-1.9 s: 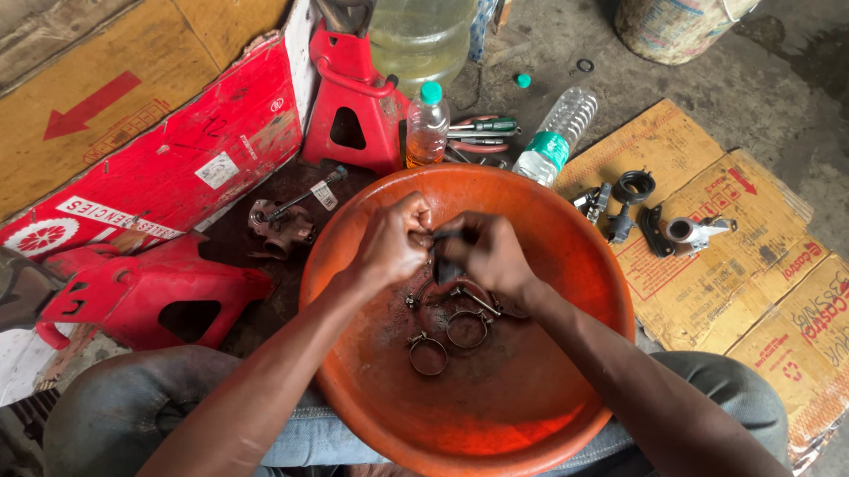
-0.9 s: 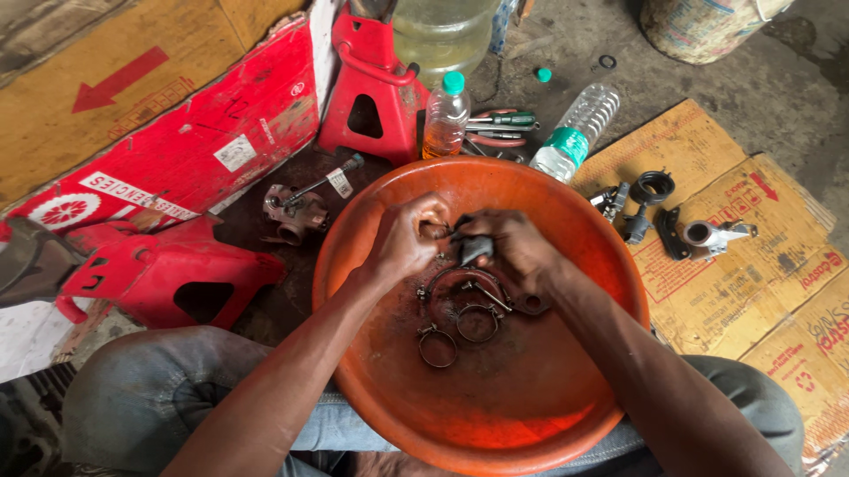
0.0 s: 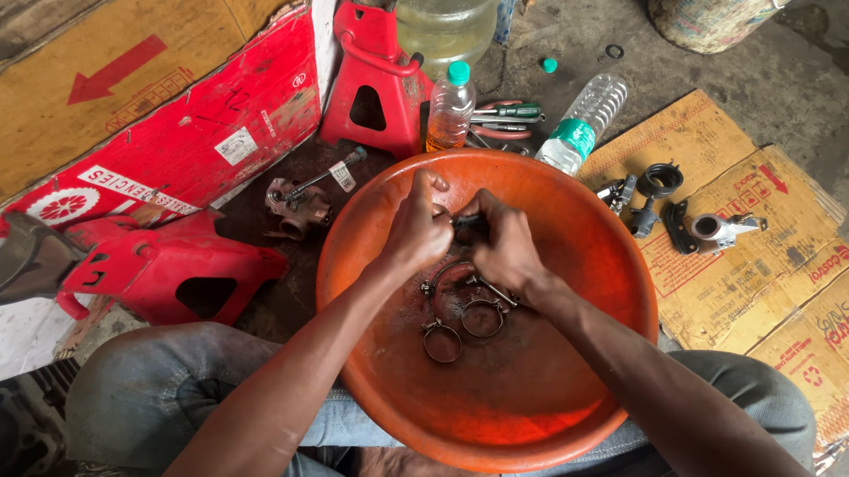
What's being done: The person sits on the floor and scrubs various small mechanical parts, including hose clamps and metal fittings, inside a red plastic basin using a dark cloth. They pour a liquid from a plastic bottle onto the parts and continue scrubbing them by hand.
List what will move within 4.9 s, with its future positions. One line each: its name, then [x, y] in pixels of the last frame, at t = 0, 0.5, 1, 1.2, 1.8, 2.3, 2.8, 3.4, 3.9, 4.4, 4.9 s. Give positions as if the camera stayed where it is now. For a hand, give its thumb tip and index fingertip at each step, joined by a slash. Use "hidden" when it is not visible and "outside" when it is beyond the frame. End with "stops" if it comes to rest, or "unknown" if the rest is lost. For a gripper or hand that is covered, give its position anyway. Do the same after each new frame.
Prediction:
dark cloth: [470, 227] [471, 227] [491, 225] [491, 229] [488, 217] [462, 213] [486, 206] [492, 211] [499, 216] [485, 241] [484, 237]
small metal bolts: [447, 217] [445, 217] [453, 217] [450, 211] [437, 210] [445, 205] [454, 200] [443, 211] [434, 220] [445, 230] [457, 241]
left hand: [441, 215]/[440, 184] [442, 224]/[438, 194] [441, 225]/[457, 199] [429, 225]/[459, 198] [432, 205]/[444, 200] [444, 226]/[453, 224] [443, 195]/[445, 198] [433, 256]/[435, 253] [457, 236]/[453, 215] [455, 243]/[464, 202] [447, 243]/[451, 204]
right hand: [476, 237]/[471, 221] [470, 229]/[474, 222] [490, 214]/[483, 214] [489, 226]/[485, 216] [485, 222]/[473, 209] [459, 228]/[469, 207] [479, 202]/[479, 192] [471, 256]/[481, 245] [502, 230]/[489, 208] [485, 252]/[474, 225] [476, 250]/[470, 240]

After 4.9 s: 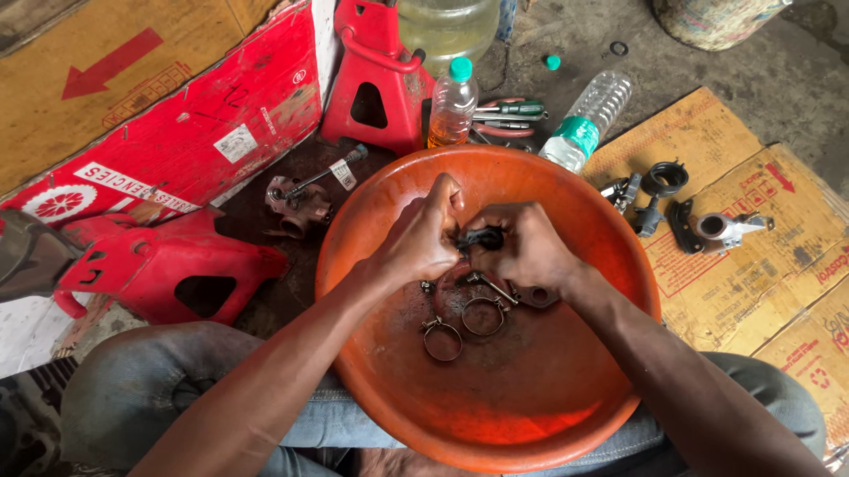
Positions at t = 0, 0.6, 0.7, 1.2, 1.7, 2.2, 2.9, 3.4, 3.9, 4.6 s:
dark cloth: [486, 238] [500, 231] [498, 228] [487, 233] [495, 227] [504, 221] [478, 228] [485, 233] [492, 235] [481, 249]
left hand: [448, 245]/[452, 206] [449, 231]/[463, 204] [447, 233]/[460, 200] [455, 237]/[460, 210] [470, 279]/[466, 267] [467, 246]/[474, 245] [447, 243]/[457, 200] [456, 230]/[459, 200] [441, 228]/[450, 220] [413, 289]/[435, 284]
right hand: [478, 252]/[472, 242] [497, 215]/[494, 208] [495, 222]/[495, 211] [480, 216]/[478, 211] [470, 255]/[463, 236] [509, 227]/[490, 212] [470, 238]/[470, 231] [480, 227]/[472, 219] [488, 244]/[484, 225] [486, 273]/[477, 256]

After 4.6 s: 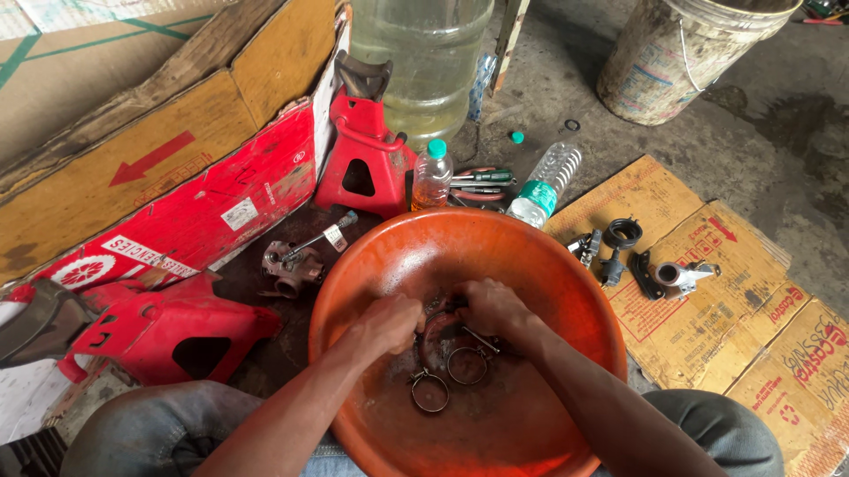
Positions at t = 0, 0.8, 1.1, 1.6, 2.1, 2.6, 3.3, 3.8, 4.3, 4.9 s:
dark cloth: [455, 291] [443, 307] [452, 300] [467, 286] [467, 282] [457, 272] [464, 271] [455, 278] hidden hidden
small metal bolts: hidden [396, 284] [393, 278] [411, 288] [412, 264] [407, 274] [401, 287] hidden hidden hidden
left hand: [393, 333]/[414, 327] [404, 267]/[411, 274] [396, 245]/[395, 267] [431, 256]/[426, 281] [412, 251]/[423, 267] [442, 267]/[438, 281] [416, 269]/[421, 266] [416, 270]/[416, 272] [422, 271]/[420, 275] [429, 269]/[432, 278]
right hand: [460, 313]/[452, 298] [436, 317]/[428, 303] [429, 324]/[421, 308] [453, 271]/[445, 267] [460, 299]/[457, 289] [444, 283]/[439, 261] [449, 274]/[442, 261] [453, 273]/[438, 252] [446, 261]/[433, 255] [439, 257]/[444, 251]

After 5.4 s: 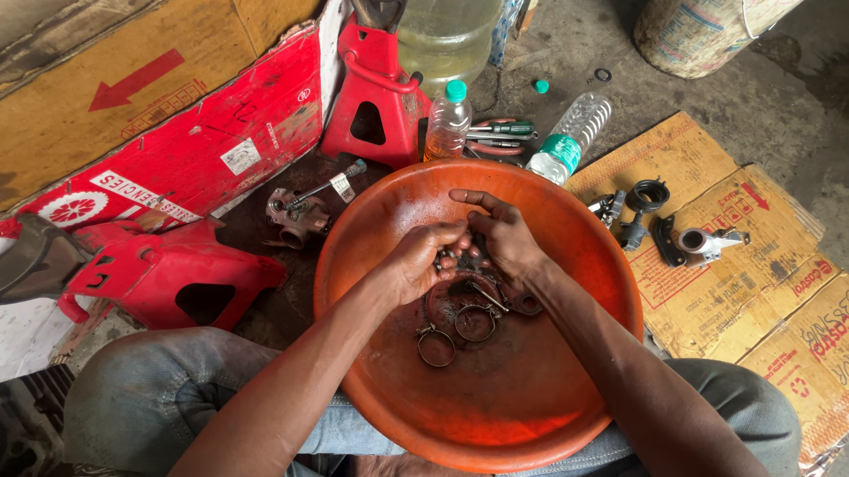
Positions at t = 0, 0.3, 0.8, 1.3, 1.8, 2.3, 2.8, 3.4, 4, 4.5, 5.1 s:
dark cloth: [479, 244] [485, 228] [484, 221] [490, 221] [474, 224] [456, 228] [468, 232] [471, 233] [474, 234] [480, 219] [493, 220]
small metal bolts: [443, 254] [433, 245] [433, 251] [429, 231] [438, 228] [434, 221] [447, 222] [407, 234] [409, 230] [433, 255] [420, 244]
left hand: [462, 223]/[461, 242] [445, 214]/[451, 225] [459, 230]/[466, 225] [437, 216]/[449, 214] [442, 217]/[441, 212] [433, 226]/[431, 203] [450, 206]/[454, 197] [417, 208]/[388, 221] [416, 226]/[413, 217] [448, 224]/[455, 237] [432, 211]/[436, 224]
right hand: [469, 218]/[454, 200] [464, 226]/[459, 196] [464, 239]/[464, 177] [465, 247]/[477, 201] [464, 262]/[453, 244] [461, 244]/[453, 222] [484, 212]/[476, 216] [468, 267]/[475, 259] [466, 226]/[458, 225] [456, 230]/[470, 239] [470, 226]/[484, 236]

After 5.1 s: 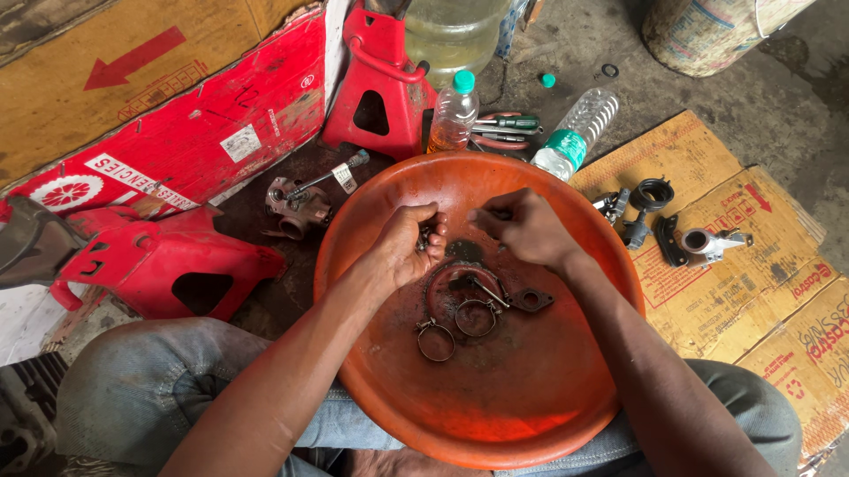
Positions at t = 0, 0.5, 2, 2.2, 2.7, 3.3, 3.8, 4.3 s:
small metal bolts: [424, 237] hidden [439, 245] [438, 240] [434, 230] [430, 218] stops
long metal bolt: [491, 293] [491, 293] [491, 293] [491, 293] [491, 293] [473, 262] hidden hidden
dark oval flange gasket: [529, 299] [529, 299] [529, 299] [529, 299] [529, 299] [531, 311] [533, 323] hidden
left hand: [437, 204]/[440, 218] [422, 203]/[421, 221] [448, 222]/[454, 234] [446, 220]/[455, 228] [468, 227]/[458, 253] [424, 198]/[427, 226] stops
right hand: [476, 220]/[489, 231] [467, 272]/[472, 264] [471, 222]/[480, 225] [503, 280]/[509, 264] [475, 250]/[486, 234] [485, 270]/[469, 249] [486, 298]/[490, 280] [487, 287]/[492, 282]

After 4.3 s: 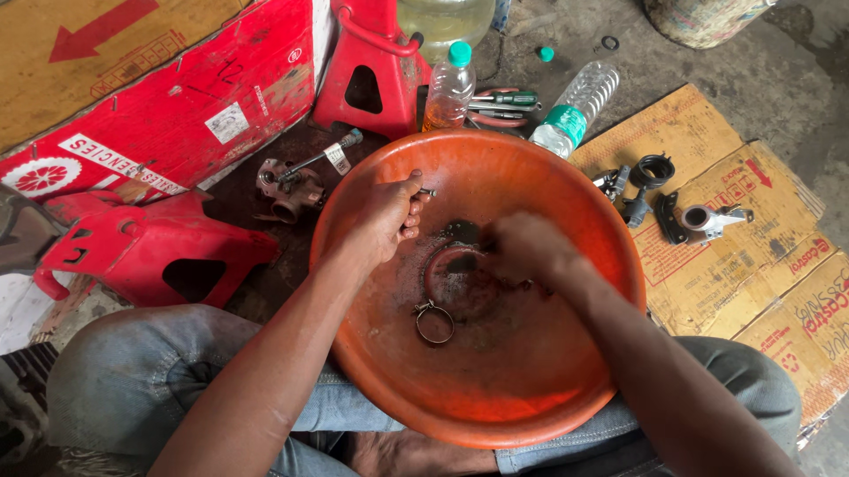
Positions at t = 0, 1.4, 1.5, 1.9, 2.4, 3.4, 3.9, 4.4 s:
dark cloth: hidden [531, 216] [532, 204] [510, 213] [520, 242] [541, 236] [520, 232] hidden
small metal bolts: [424, 193] [409, 211] [409, 211] [425, 207] hidden hidden hidden [430, 198]
metal hose clamp: hidden [521, 247] [517, 222] [486, 218] [495, 211] [429, 269] [435, 262] [435, 262]
left hand: [418, 175]/[425, 199] [418, 195]/[425, 188] [421, 194]/[425, 191] [428, 193]/[441, 198] [477, 213]/[450, 236] [413, 265]/[403, 257] [490, 218]/[482, 219] [455, 196]/[451, 202]
right hand: [485, 265]/[490, 260] [517, 228]/[515, 224] [522, 214]/[522, 214] [491, 217]/[490, 218] [478, 215]/[474, 217] [511, 241]/[510, 242] [486, 217]/[487, 227] [530, 278]/[526, 262]

